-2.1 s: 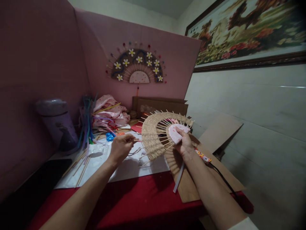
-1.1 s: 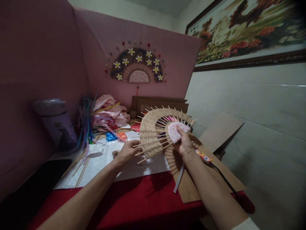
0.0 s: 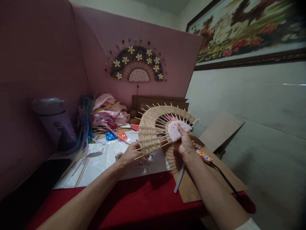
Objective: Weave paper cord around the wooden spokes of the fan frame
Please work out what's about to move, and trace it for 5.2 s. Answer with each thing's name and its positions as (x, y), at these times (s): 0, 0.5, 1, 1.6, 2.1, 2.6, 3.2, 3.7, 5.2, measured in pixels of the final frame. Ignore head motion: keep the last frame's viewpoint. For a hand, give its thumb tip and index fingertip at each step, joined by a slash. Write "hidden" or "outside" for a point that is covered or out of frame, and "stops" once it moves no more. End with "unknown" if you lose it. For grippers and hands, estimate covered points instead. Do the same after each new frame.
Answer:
woven fan frame with wooden spokes: (163, 128) (162, 128) (161, 129) (161, 129) (155, 135) (158, 131) (163, 130) (163, 131) (160, 136)
tan paper cord: (144, 160) (145, 161) (146, 161) (145, 164) hidden hidden (133, 156) (131, 156) (126, 150)
right hand: (177, 124)/(177, 123) (176, 125)/(177, 124) (176, 124)/(176, 124) (175, 125)/(176, 124) (170, 127)/(169, 126) (173, 127)/(172, 125) (176, 126)/(174, 125) (176, 127)/(174, 125) (171, 131)/(170, 128)

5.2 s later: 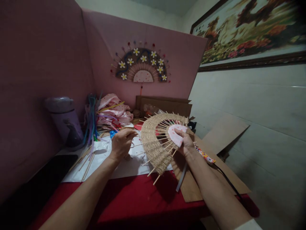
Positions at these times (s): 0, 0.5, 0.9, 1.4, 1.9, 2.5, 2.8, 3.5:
woven fan frame with wooden spokes: (163, 136) (163, 136) (162, 138) (161, 140) (161, 141) (161, 142) (161, 143) (161, 145)
left hand: (137, 134)/(137, 133) (139, 134)/(138, 136) (140, 135)/(140, 136) (135, 132)/(133, 133) (132, 130)/(130, 133) (135, 134)/(133, 135) stops
right hand: (174, 131)/(173, 128) (175, 130)/(175, 126) (174, 130)/(173, 127) (175, 129)/(177, 122) (174, 128)/(175, 122) stops

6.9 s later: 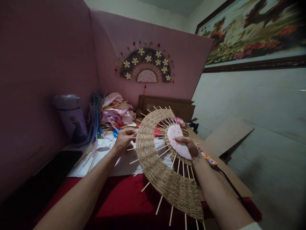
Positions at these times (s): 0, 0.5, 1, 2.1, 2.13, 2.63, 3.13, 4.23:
woven fan frame with wooden spokes: hidden hidden (164, 154) (165, 157) (165, 157) (165, 158) (160, 151) (159, 132)
left hand: (141, 134)/(138, 136) (141, 135)/(141, 135) (138, 134)/(140, 131) (136, 131)/(134, 133) (136, 131)/(134, 133) (137, 131)/(135, 134) (143, 137)/(143, 136) (148, 141)/(146, 140)

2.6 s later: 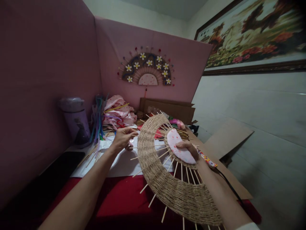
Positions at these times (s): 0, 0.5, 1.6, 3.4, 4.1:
woven fan frame with wooden spokes: (166, 160) (161, 153) (160, 134) hidden (144, 144)
tan paper cord: (131, 145) hidden hidden (171, 140) (170, 140)
left hand: (139, 133)/(136, 135) (145, 139)/(145, 138) (149, 143)/(148, 142) unknown
right hand: (176, 146)/(173, 146) (173, 141)/(168, 138) (176, 131)/(173, 131) (169, 144)/(169, 147) (172, 133)/(163, 135)

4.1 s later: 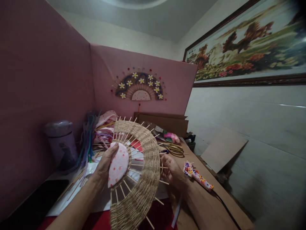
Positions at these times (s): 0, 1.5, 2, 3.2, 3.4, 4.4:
woven fan frame with wooden spokes: (135, 167) (132, 166) (134, 166) (141, 180) (142, 184) (144, 183)
left hand: (119, 147)/(121, 148) (117, 147)/(121, 148) (118, 147)/(120, 148) (116, 144)/(112, 140) (123, 145)/(126, 144) (132, 145)/(132, 145)
right hand: (163, 156)/(155, 157) (157, 166)/(158, 167) (160, 158)/(158, 163) (161, 160)/(161, 165) stops

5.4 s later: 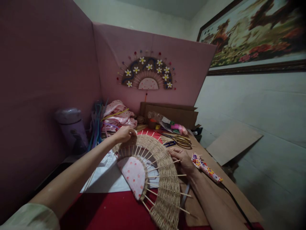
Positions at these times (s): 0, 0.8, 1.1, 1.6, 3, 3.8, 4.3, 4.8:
woven fan frame with wooden spokes: (151, 170) (152, 171) (152, 171) (151, 171) (156, 155) (146, 151) (143, 151) (136, 141)
tan paper cord: hidden hidden hidden hidden hidden (175, 149) (171, 149) (169, 148)
left hand: (128, 135)/(136, 136) (142, 134)/(147, 134) (143, 136)/(150, 135) (152, 143)/(161, 141) (146, 151)/(147, 151) (135, 146)/(137, 145) (132, 144)/(134, 142) (128, 142)/(129, 137)
right hand: (170, 150)/(168, 153) (169, 149)/(169, 154) (170, 149)/(169, 154) (170, 149)/(170, 153) (181, 143)/(180, 146) (175, 145)/(173, 145) (170, 148)/(168, 148) (171, 149)/(167, 149)

